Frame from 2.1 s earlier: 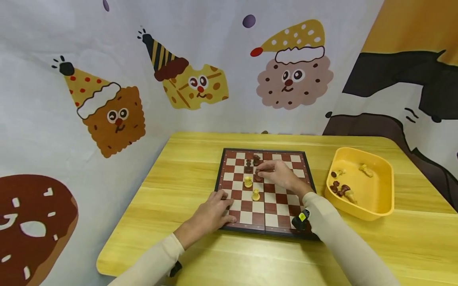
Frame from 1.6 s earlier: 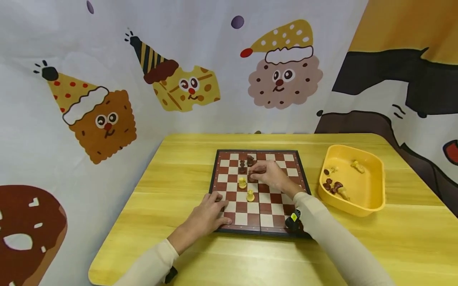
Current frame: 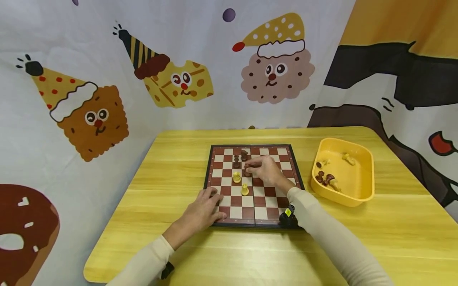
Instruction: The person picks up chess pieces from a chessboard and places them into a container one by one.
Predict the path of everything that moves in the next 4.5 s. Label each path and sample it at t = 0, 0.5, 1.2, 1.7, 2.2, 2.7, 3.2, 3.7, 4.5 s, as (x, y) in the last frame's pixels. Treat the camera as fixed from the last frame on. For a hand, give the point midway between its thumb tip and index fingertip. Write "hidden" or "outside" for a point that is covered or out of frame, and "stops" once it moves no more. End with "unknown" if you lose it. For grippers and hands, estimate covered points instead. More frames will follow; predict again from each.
dark brown chess piece: (247, 171) (255, 165) (277, 156) (301, 152) (328, 153) (337, 158) (347, 163) (357, 169) (357, 169)
right hand: (247, 167) (253, 161) (277, 151) (302, 147) (332, 147) (334, 142) (323, 142) (296, 142) (262, 148)

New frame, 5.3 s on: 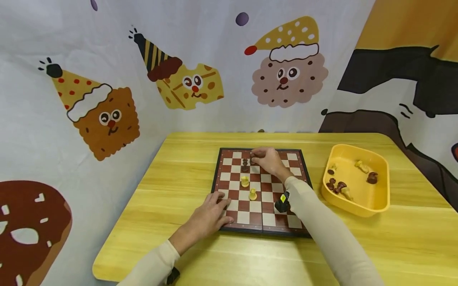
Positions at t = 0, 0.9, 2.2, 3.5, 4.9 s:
dark brown chess knight: (253, 159) (254, 160) (281, 148) (346, 156) hidden
right hand: (253, 156) (253, 156) (280, 143) (346, 150) (331, 150)

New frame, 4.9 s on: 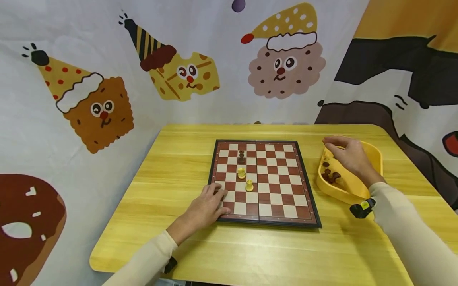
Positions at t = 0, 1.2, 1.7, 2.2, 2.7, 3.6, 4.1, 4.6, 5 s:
cream chess pawn: (249, 186) (249, 186) (249, 186) (251, 185) (259, 169) (312, 140) (339, 145) (335, 154) (340, 164)
right hand: (327, 142) (249, 183) (248, 183) (250, 178) (260, 165) (317, 136) (341, 139) (339, 147) (338, 145)

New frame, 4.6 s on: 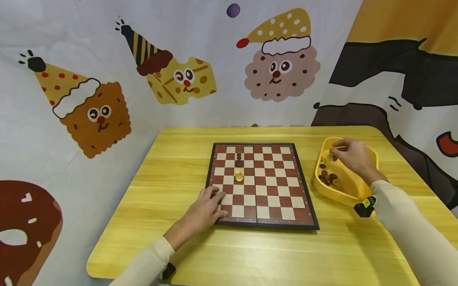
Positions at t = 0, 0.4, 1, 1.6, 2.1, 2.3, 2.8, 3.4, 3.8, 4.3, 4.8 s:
cream chess pawn: (331, 155) (336, 165) stops
tall dark brown chess piece: (239, 160) (239, 160) (239, 160) (239, 160) (239, 160) (239, 160) (239, 160) (238, 160) (242, 157) (251, 154) (260, 154)
right hand: (335, 148) (333, 146) (312, 146) (291, 142) (271, 143) (258, 147) (240, 156) (239, 157) (242, 153) (251, 150) (262, 149)

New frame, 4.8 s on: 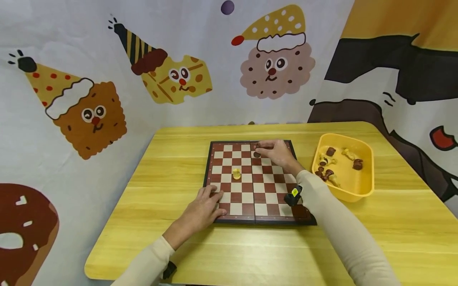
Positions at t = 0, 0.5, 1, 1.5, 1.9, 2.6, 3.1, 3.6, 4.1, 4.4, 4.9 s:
tall dark brown chess piece: (257, 152) (264, 151) (285, 144) (313, 140) (327, 145) (331, 151) stops
right hand: (258, 147) (264, 147) (287, 140) (318, 135) (333, 139) (338, 137) (329, 137) (305, 137) (285, 143) (274, 147) (250, 160)

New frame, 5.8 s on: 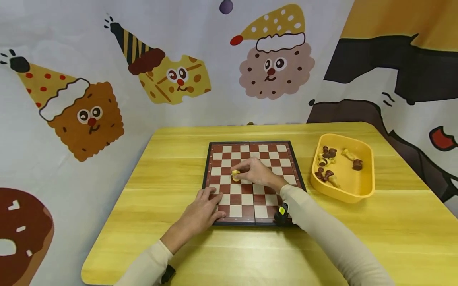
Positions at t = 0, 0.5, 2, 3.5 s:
large cream chess piece: (236, 175) (238, 173) (286, 148) (346, 162)
right hand: (233, 174) (236, 171) (286, 144) (340, 138)

